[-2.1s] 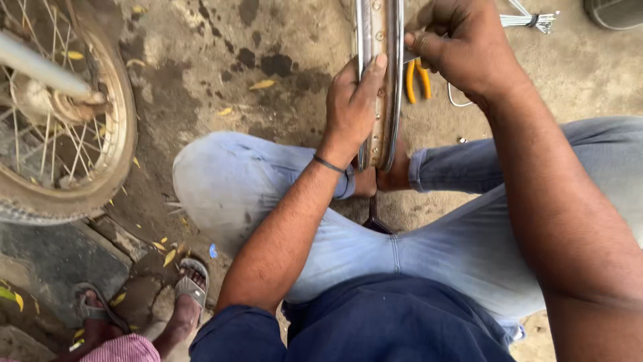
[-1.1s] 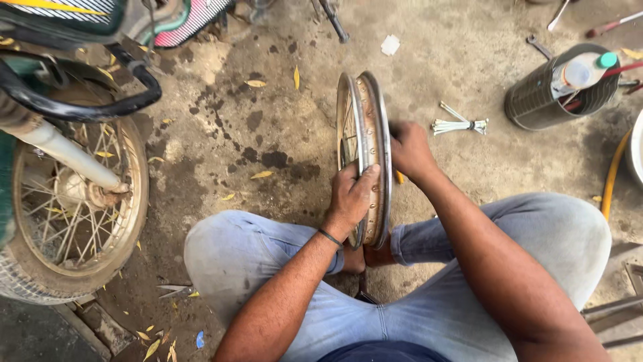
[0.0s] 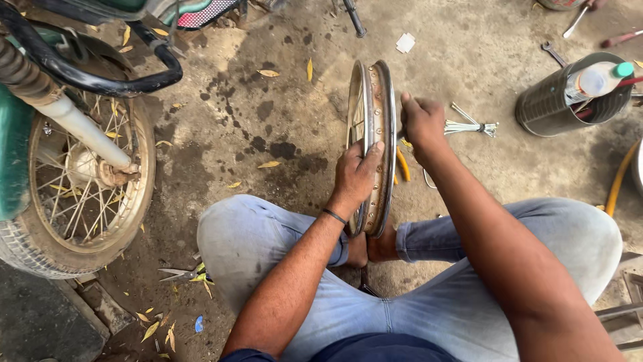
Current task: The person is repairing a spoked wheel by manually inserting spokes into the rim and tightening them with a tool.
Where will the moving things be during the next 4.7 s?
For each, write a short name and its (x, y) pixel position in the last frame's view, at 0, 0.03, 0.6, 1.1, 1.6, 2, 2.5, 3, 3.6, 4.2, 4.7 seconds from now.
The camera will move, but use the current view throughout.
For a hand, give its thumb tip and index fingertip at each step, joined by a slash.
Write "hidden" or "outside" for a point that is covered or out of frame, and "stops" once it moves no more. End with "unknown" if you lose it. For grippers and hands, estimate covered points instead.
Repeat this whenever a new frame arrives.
spoked metal wheel rim: (370, 149) (371, 150) (371, 147) (383, 152) (377, 154) (369, 138) (396, 129) (389, 132) (390, 130) (394, 135) (385, 128)
flat metal spoke wrench: (401, 134) (401, 136) (407, 176) (407, 136) (407, 96) (405, 125) (420, 135) hidden hidden (433, 112) (440, 106)
left hand: (381, 145)/(382, 149) (382, 145)/(383, 150) (368, 130)/(370, 145) (401, 142)/(400, 148) (387, 141)/(387, 153) (375, 137)/(371, 149) (397, 149)/(380, 150) (389, 154)/(387, 173) (380, 156)/(383, 178) (397, 142)/(398, 129) (382, 149)/(369, 159)
right hand: (402, 100)/(401, 121) (399, 97)/(397, 116) (389, 153)/(408, 182) (413, 97)/(404, 101) (400, 99)/(398, 105) (412, 120)/(421, 130) (415, 127)/(417, 121) (415, 115)/(420, 109) (417, 121)/(419, 111) (436, 113)/(449, 110) (442, 111)/(455, 106)

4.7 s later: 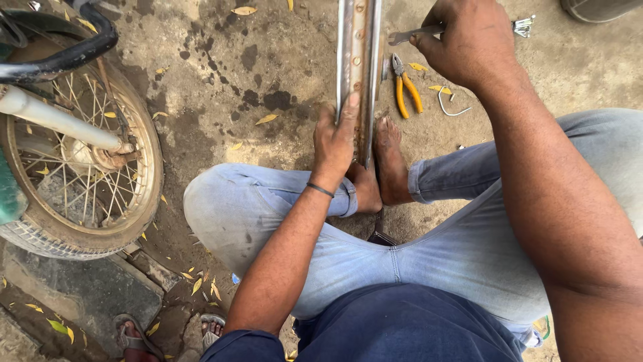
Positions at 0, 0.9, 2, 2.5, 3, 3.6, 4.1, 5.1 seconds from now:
spoked metal wheel rim: (358, 75) (356, 67) (354, 86) (349, 80) (350, 96) (351, 95) (354, 100) (351, 102)
flat metal spoke wrench: (414, 34) (388, 66) (379, 46) (383, 92) (381, 107) (390, 94) (398, 81) (388, 81)
left hand: (356, 100)/(349, 114) (345, 67)/(356, 81) (352, 95)/(356, 96) (346, 82)/(344, 101) (351, 90)/(357, 98) (351, 98)/(352, 104) (356, 92)/(359, 103) (351, 94)/(354, 99)
right hand: (417, 40)/(432, 30) (384, 77)/(395, 70) (383, 56)/(372, 17) (386, 107)/(413, 100) (374, 117)/(376, 112) (386, 123)/(387, 119) (391, 91)/(391, 76) (386, 91)/(392, 88)

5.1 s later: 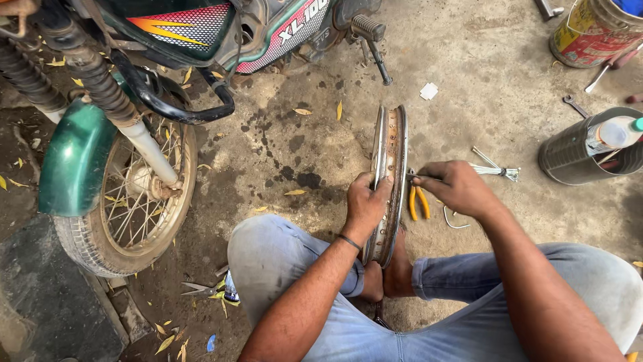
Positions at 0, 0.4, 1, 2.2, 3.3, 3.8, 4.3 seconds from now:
spoked metal wheel rim: (387, 185) (384, 186) (388, 185) (388, 185) (395, 175) (392, 164) (389, 176)
right hand: (417, 183)/(421, 183) (410, 182)/(414, 178) (403, 187)/(408, 191) (416, 177)/(415, 162) (421, 178)/(429, 166) (417, 174)/(422, 173) (415, 188)/(425, 188)

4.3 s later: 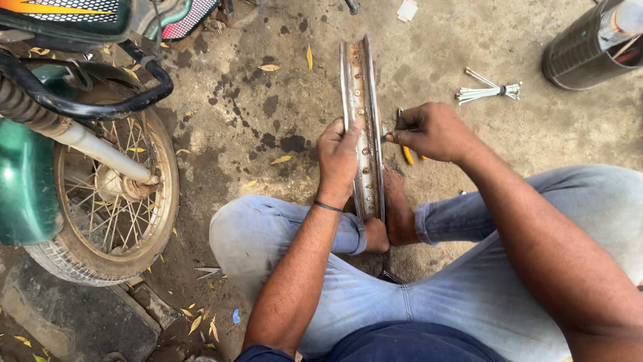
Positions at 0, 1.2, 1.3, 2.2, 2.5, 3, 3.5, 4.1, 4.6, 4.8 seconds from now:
spoked metal wheel rim: (363, 131) (364, 140) (363, 145) (371, 137) (368, 137) (369, 131) (367, 135) (369, 111) (363, 122) (365, 126)
flat metal spoke wrench: (396, 132) (398, 131) (399, 133) (406, 154) (409, 161) (404, 118) (407, 114) (405, 110) (427, 97) (438, 121)
left hand: (360, 121)/(363, 136) (368, 126)/(374, 142) (365, 126)/(371, 138) (381, 126)/(383, 137) (371, 123)/(371, 137) (374, 139)/(360, 135) (356, 127)/(362, 155) (364, 125)/(359, 126) (360, 128)/(368, 130) (363, 129)/(367, 131)
right hand: (395, 138)/(406, 136) (394, 117)/(403, 133) (396, 122)/(403, 141) (390, 87)/(389, 99) (392, 131)/(405, 164) (396, 106)/(401, 119) (406, 105)/(420, 110) (412, 105)/(425, 114) (436, 93)/(445, 94) (562, 62)/(562, 72)

